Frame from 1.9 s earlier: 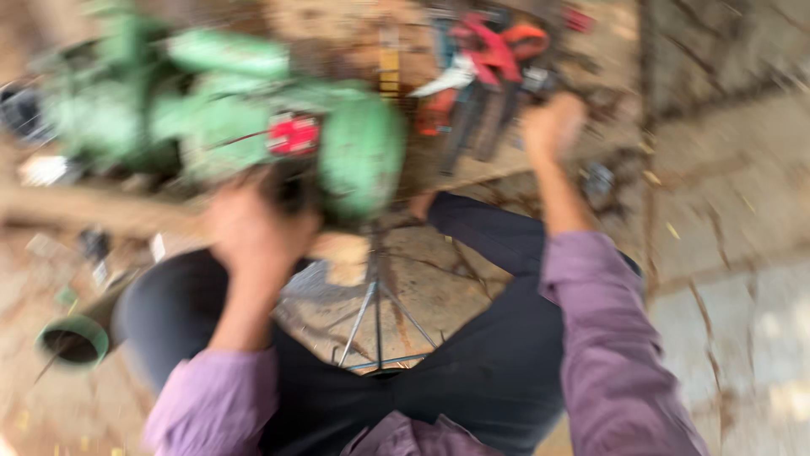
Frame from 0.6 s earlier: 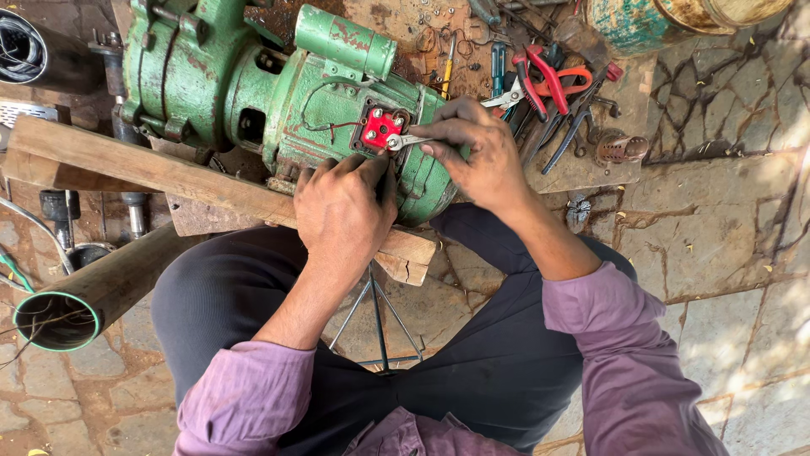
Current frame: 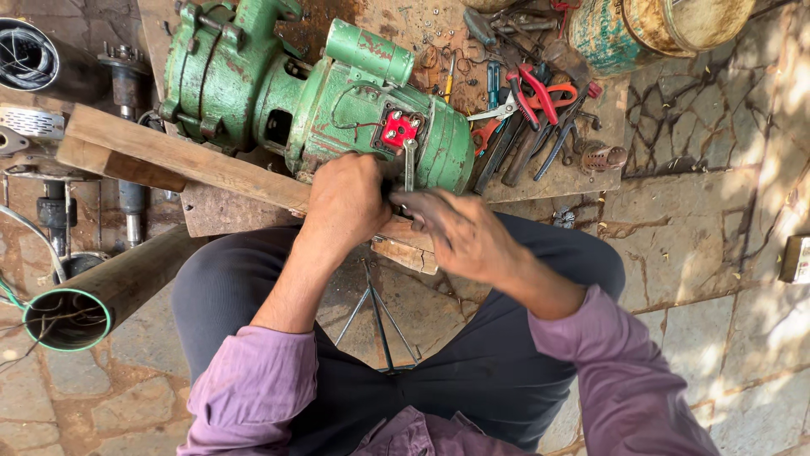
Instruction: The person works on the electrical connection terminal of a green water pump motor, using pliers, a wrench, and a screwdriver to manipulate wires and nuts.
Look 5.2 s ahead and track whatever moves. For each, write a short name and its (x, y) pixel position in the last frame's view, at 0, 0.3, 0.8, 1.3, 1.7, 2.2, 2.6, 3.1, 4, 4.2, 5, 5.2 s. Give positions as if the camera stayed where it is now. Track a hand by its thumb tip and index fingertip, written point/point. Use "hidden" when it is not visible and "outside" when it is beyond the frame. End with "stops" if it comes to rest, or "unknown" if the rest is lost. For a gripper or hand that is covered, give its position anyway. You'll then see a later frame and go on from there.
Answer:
small silver wrench: (409, 167) (393, 188) (388, 185) (399, 137) (407, 105) (428, 116) (438, 124) (437, 150) (448, 150) (449, 148) (435, 127) (437, 136)
left hand: (391, 193)/(394, 182) (384, 197)/(372, 190) (388, 200)/(379, 183) (402, 193)/(383, 158) (410, 184)/(397, 154) (404, 175)/(397, 154) (403, 173)/(399, 155) (403, 176)/(399, 158) stops
right hand: (425, 219)/(397, 196) (395, 197)/(388, 181) (391, 199)/(384, 175) (348, 104)/(361, 96) (386, 46)/(402, 56) (438, 64)/(450, 82) (464, 90)/(470, 119) (474, 134)/(468, 155) (474, 154)/(471, 168) (476, 142)/(476, 159) (448, 105)/(452, 111) (461, 119)/(467, 129)

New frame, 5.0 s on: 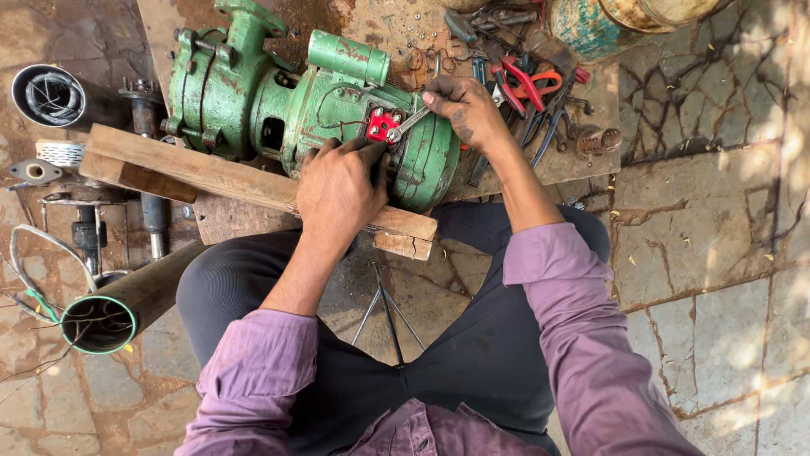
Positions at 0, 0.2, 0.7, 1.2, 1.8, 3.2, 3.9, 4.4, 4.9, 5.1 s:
small silver wrench: (413, 119) (416, 128) (420, 141) (451, 128) (424, 201) (426, 123) (413, 141) (404, 146) (404, 130) (404, 124)
left hand: (385, 160)/(382, 149) (386, 162)/(381, 151) (386, 166)/(379, 156) (376, 186)/(373, 178) (387, 194)/(379, 179) (387, 169)/(382, 132) (386, 170)/(382, 138) (373, 159)/(368, 140) (364, 170)/(361, 136) (362, 155)/(349, 128)
right hand: (423, 96)/(429, 102) (436, 109)/(445, 119) (446, 128)/(450, 128) (481, 124)/(479, 136) (449, 188)/(452, 190) (440, 127)/(439, 112) (422, 165)/(428, 146) (421, 200)/(400, 162) (374, 169)/(371, 138) (357, 137)/(361, 112)

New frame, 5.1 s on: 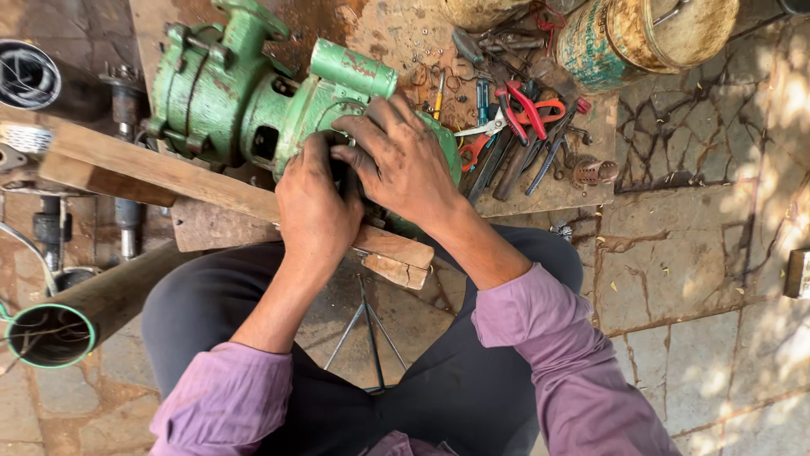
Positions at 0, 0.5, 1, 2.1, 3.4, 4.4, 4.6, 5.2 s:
small silver wrench: (392, 139) (393, 123) (404, 108) (384, 130) hidden hidden hidden hidden
left hand: (344, 169)/(331, 140) (332, 171)/(317, 126) (343, 173)/(330, 131) (352, 138)/(351, 127) (352, 145)/(356, 133) (354, 137)/(355, 122) (351, 133)/(350, 122) (350, 124)/(340, 120)
right hand: (337, 152)/(344, 124) (362, 40)/(378, 56) (394, 45)/(413, 61) (384, 136)/(377, 122) (378, 144)/(382, 131) (381, 137)/(370, 128) (387, 135)/(378, 120) (378, 145)/(376, 132)

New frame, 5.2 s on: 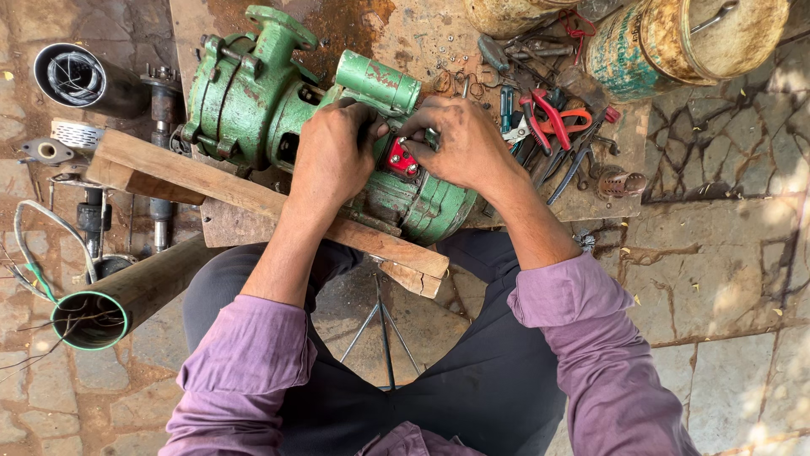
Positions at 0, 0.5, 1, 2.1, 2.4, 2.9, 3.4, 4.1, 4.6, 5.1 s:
small silver wrench: hidden (447, 117) hidden (433, 124) hidden hidden hidden hidden hidden (494, 85)
left hand: (381, 128)/(371, 124) (376, 129)/(370, 124) (383, 125)/(375, 118) (385, 134)/(384, 123) (385, 132)/(385, 123) (386, 136)/(384, 125) (386, 137)/(383, 129) (386, 135)/(380, 134) (384, 132)/(368, 117) (410, 142)/(402, 118)
right hand: (406, 150)/(405, 137) (420, 131)/(418, 119) (488, 113)/(492, 109) (400, 139)/(406, 134) (399, 135)/(406, 128) (402, 134)/(406, 132) (403, 137)/(405, 131) (401, 141)/(410, 134) (403, 138)/(409, 131) (463, 81)/(448, 90)

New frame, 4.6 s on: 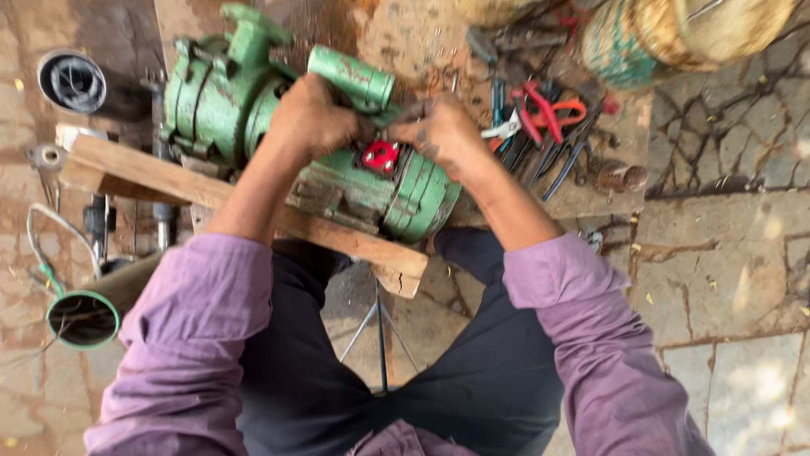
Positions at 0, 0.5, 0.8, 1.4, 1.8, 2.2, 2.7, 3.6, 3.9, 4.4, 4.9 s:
small silver wrench: hidden (465, 72) (469, 106) (372, 90) (376, 83) (372, 86) (371, 89) (378, 95) (379, 98) (383, 104) (375, 94)
red-handled pliers: (535, 108) (535, 108) (532, 106) (526, 103) (525, 90) (589, 63) (463, 91) (440, 99) (428, 110) (431, 115) (432, 99)
left hand: (366, 128)/(351, 113) (386, 135)/(378, 111) (453, 123)/(459, 129) (380, 100)/(372, 101) (384, 99)/(376, 94) (386, 101)/(381, 95) (382, 103)/(384, 94) (386, 105)/(389, 89) (386, 109)/(389, 94) (386, 115)/(390, 95) (384, 109)/(386, 90)
right hand: (386, 133)/(393, 126) (430, 69)/(420, 79) (535, 95)/(502, 62) (523, 130)/(547, 101) (521, 118)/(547, 92) (571, 109)/(573, 93) (461, 159)/(492, 98) (447, 171)/(484, 104) (443, 174)/(468, 113) (446, 179)/(470, 119) (443, 173)/(477, 110)

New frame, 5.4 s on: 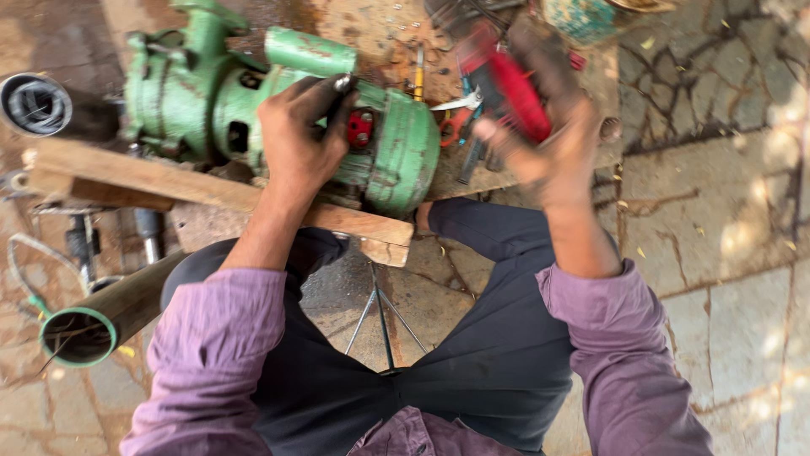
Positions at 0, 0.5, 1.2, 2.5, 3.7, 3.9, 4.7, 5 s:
small silver wrench: (342, 85) (448, 178) hidden hidden hidden hidden hidden hidden
red-handled pliers: (487, 63) (619, 91) (640, 78) (390, 69) (390, 56) (390, 61) (405, 55) (383, 66)
dark screwdriver with teal tip: (475, 131) (475, 131) (442, 131) (331, 63) (341, 72) (347, 74) (328, 69) (335, 75)
left hand: (340, 88)/(332, 85) (465, 187)/(460, 185) (449, 141)/(446, 145) (338, 81)/(332, 72) (347, 91)/(339, 80) (343, 94)/(342, 80) (338, 86)/(331, 79) (341, 93)/(335, 82)
right hand: (481, 132)/(521, 55) (598, 101)/(609, 73) (594, 113)/(629, 66) (412, 127)/(412, 49) (414, 117)/(405, 37) (417, 120)/(407, 42) (422, 115)/(428, 45) (412, 122)/(409, 53)

